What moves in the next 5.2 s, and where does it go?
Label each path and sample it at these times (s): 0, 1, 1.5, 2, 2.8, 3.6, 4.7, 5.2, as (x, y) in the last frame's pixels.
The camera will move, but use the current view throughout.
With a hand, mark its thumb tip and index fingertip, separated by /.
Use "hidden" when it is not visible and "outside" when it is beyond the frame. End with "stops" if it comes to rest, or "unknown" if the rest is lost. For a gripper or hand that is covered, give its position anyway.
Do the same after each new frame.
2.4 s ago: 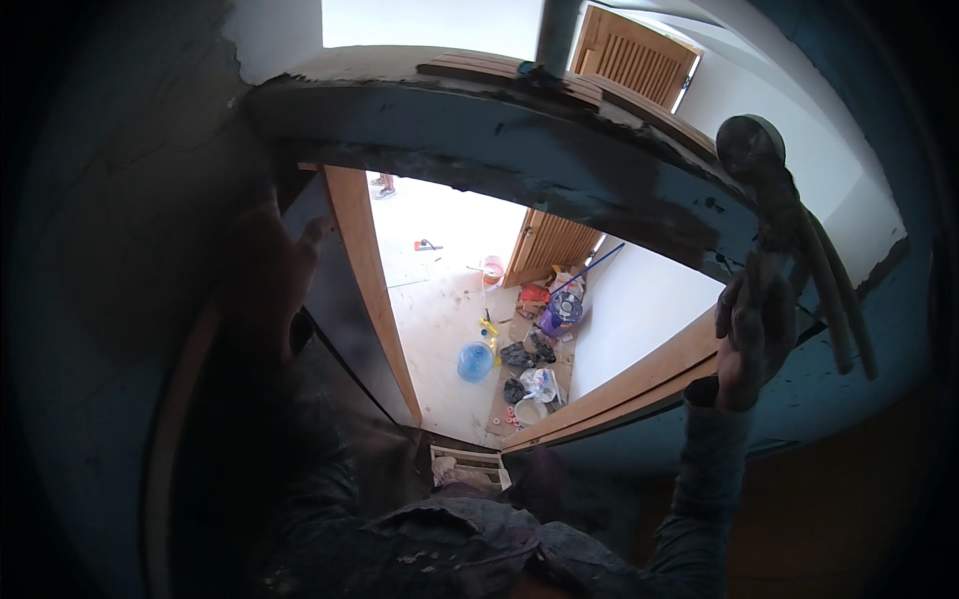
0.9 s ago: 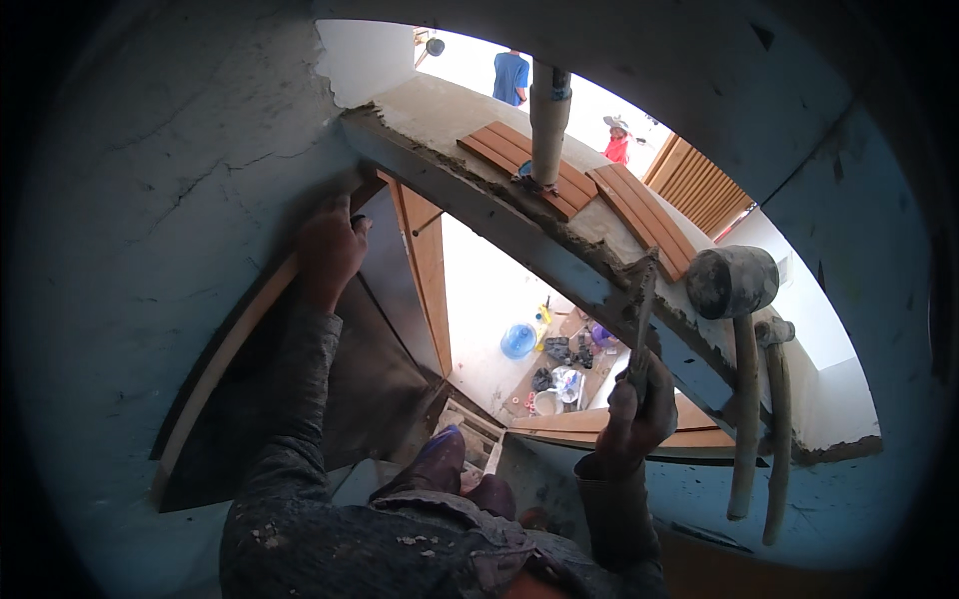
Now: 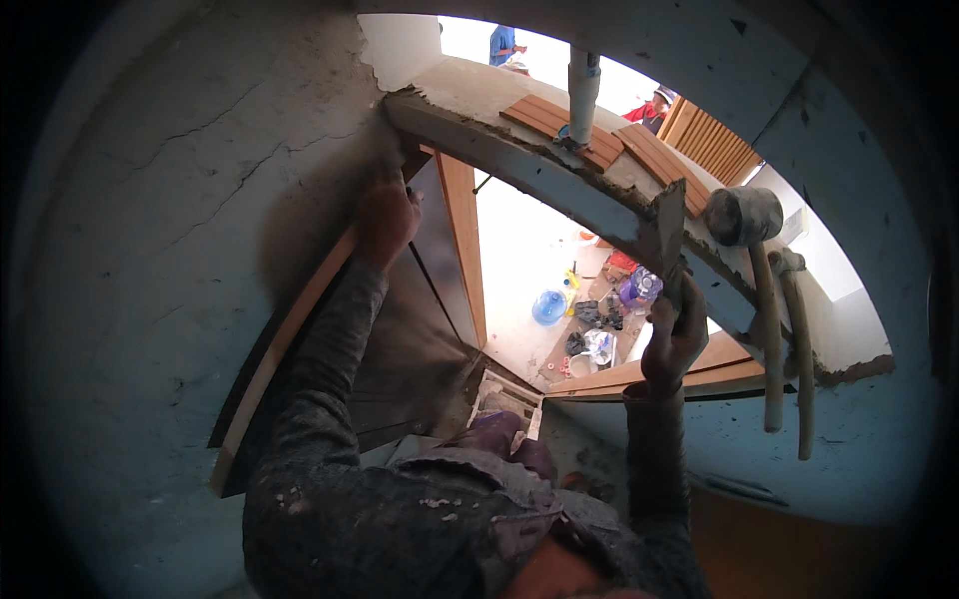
metal putty knife with yellowish handle: (670, 258) (670, 253) (565, 221) (555, 220) (567, 223) (583, 213) (552, 196) (549, 188)
left hand: (418, 193)/(397, 170) (417, 194)/(401, 178) (468, 185)/(440, 142) (520, 204)/(487, 146) (515, 194)/(488, 143) stops
right hand: (662, 299)/(674, 272) (649, 293)/(669, 271) (544, 261)/(567, 239) (527, 257)/(551, 248) (561, 271)/(575, 253) (591, 259)/(600, 245) (569, 228)/(568, 219) (566, 216)/(569, 209)

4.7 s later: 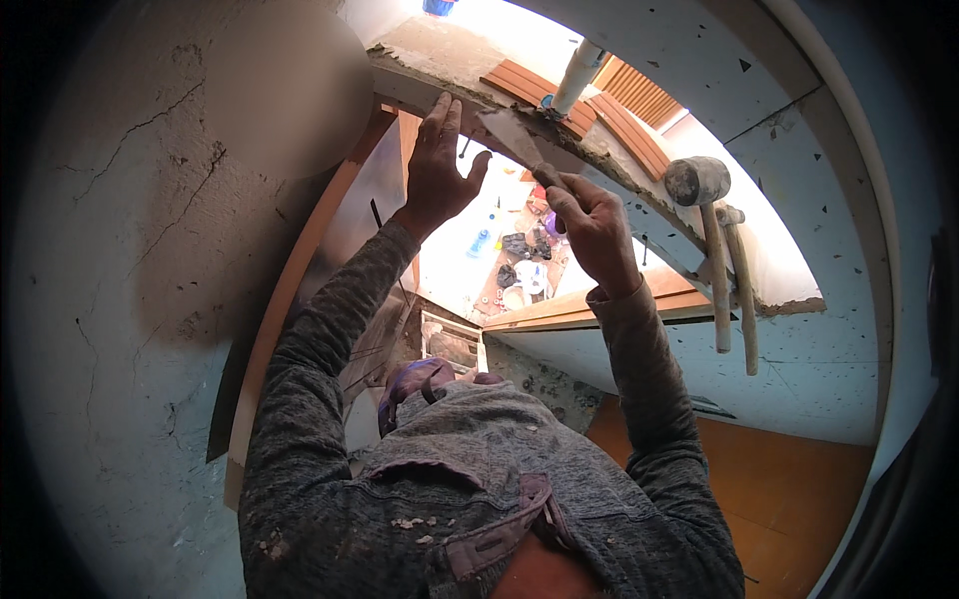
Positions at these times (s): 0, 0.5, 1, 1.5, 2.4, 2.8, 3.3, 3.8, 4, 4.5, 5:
metal putty knife with yellowish handle: (533, 162) (530, 154) (552, 152) (514, 146) (535, 138) (532, 149) (512, 139) (509, 141) (516, 134) (493, 106) (443, 94)
right hand: (554, 193)/(546, 181) (550, 182)/(546, 172) (570, 179)/(560, 187) (539, 165)/(527, 166) (551, 165)/(545, 163) (543, 175)/(543, 167) (529, 162)/(529, 153) (527, 164)/(526, 158) (532, 150)/(529, 152) (515, 121)/(498, 143) (443, 125)/(419, 116)

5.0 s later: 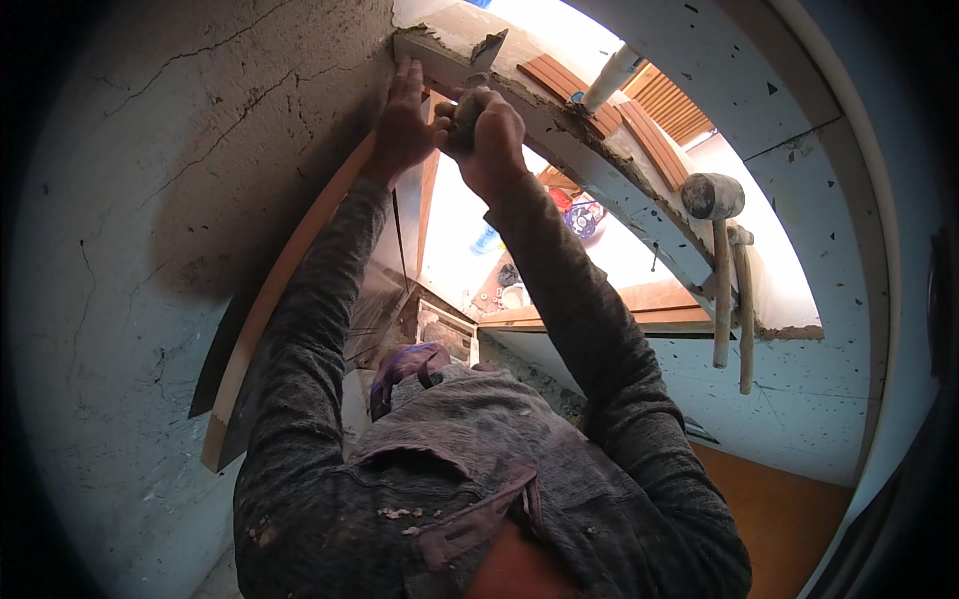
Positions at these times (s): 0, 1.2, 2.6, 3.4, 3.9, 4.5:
metal putty knife with yellowish handle: (478, 78) (399, 54) (659, 256) (626, 225) (605, 196) (652, 225)
left hand: (444, 117)/(417, 63) (412, 108)/(382, 63) (432, 119)/(404, 73) (434, 122)/(406, 75) (433, 122)/(405, 76) (428, 107)/(401, 68)
right hand: (474, 108)/(450, 97) (395, 65)/(381, 59) (658, 274)/(638, 261) (628, 237)/(604, 225) (609, 216)/(582, 204) (656, 245)/(630, 230)

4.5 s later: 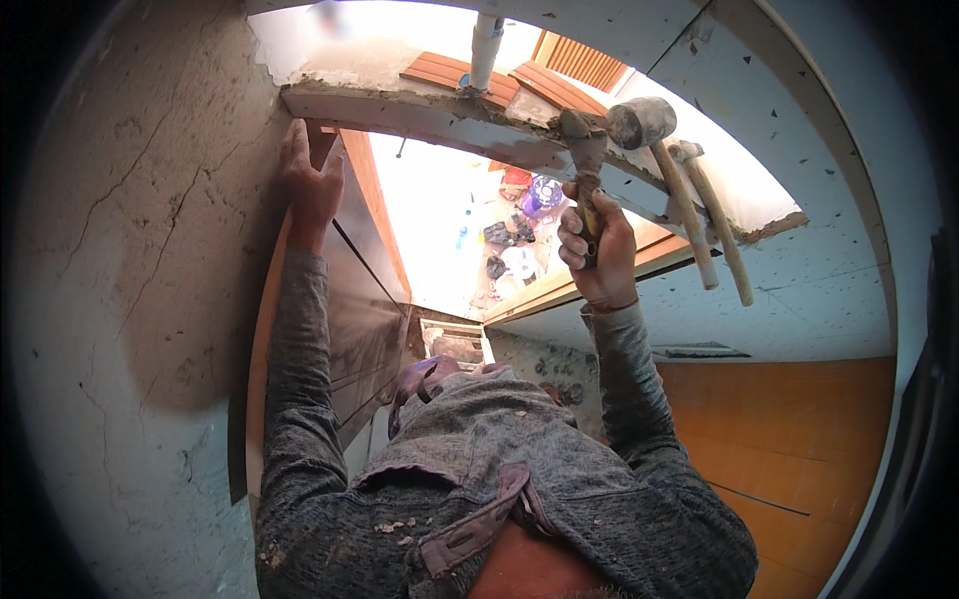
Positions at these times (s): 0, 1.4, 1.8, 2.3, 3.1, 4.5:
metal putty knife with yellowish handle: (587, 175) (526, 235) (518, 274) (569, 175) (547, 147) (562, 175)
left hand: (340, 145)/(302, 119) (448, 165)/(515, 160) (414, 184)/(472, 167) (432, 164)/(470, 150) (438, 158)/(475, 142) (439, 153)/(478, 143)
right hand: (598, 193)/(567, 188) (535, 271)/(540, 242) (533, 313)/(537, 279) (585, 214)/(592, 178) (589, 150)/(591, 140) (576, 213)/(580, 188)

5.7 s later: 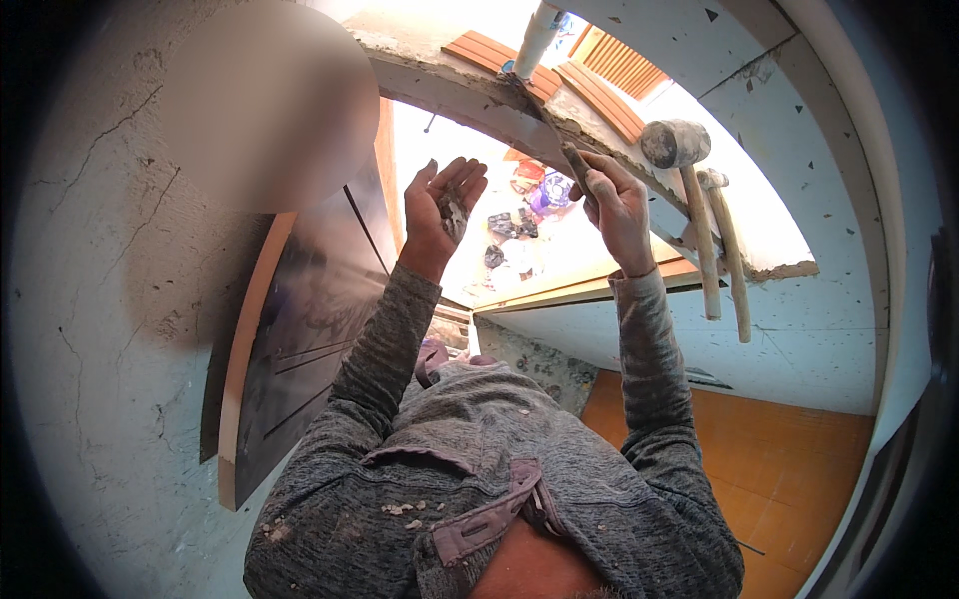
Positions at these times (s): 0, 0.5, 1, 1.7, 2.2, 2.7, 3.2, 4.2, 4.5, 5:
metal putty knife with yellowish handle: (559, 136) (548, 128) (550, 131) (611, 178) (612, 191) (624, 197) (618, 207) (628, 186) (657, 213) (637, 178)
clump of gray mortar scraps: (451, 214) (453, 215) (459, 197) (456, 211) (464, 221) (462, 223) (458, 224) (457, 227) (445, 233) (446, 238)
left hand: (429, 165)/(464, 161) (430, 166)/(466, 163) (440, 145)/(475, 143) (439, 159)/(473, 158) (452, 169)/(484, 169) (451, 172)/(482, 173) (448, 172)/(478, 173) (446, 178)/(475, 179) (436, 184)/(464, 184) (436, 191)/(464, 193)
right hand: (593, 173)/(572, 155) (582, 160)/(558, 148) (583, 158)/(559, 145) (626, 214)/(631, 189) (629, 226)/(636, 198) (635, 233)/(647, 205) (627, 248)/(640, 220) (647, 220)/(656, 194) (671, 239)/(678, 215) (653, 205)/(658, 181)

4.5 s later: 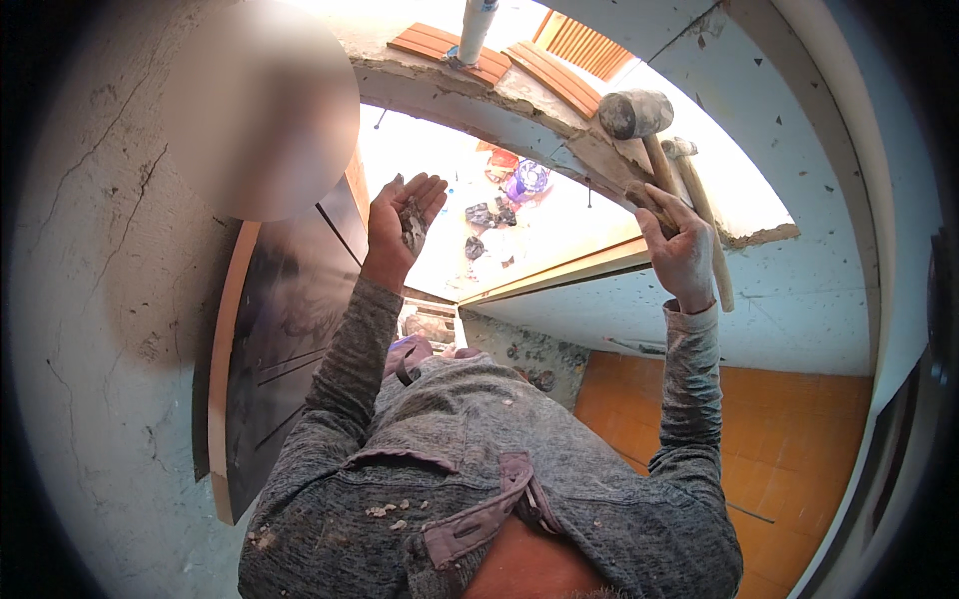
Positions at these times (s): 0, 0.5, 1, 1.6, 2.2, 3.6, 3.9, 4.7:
metal putty knife with yellowish handle: (622, 186) (598, 152) (585, 133) (507, 156) (528, 152) (481, 155) (490, 148) (531, 163)
clump of gray mortar scraps: (411, 226) (412, 232) (398, 242) (402, 244) (402, 245) (402, 249) stops
left hand: (397, 178)/(426, 176) (397, 185)/(427, 184) (382, 195)/(411, 193) (387, 195)/(416, 194) (388, 197)/(418, 197) (389, 202)/(419, 203) stops
right hand: (639, 210)/(645, 185) (617, 177)/(620, 153) (613, 170)/(613, 142) (495, 204)/(518, 174) (515, 201)/(538, 173) (478, 204)/(493, 181) (483, 195)/(501, 171) (524, 210)/(544, 187)

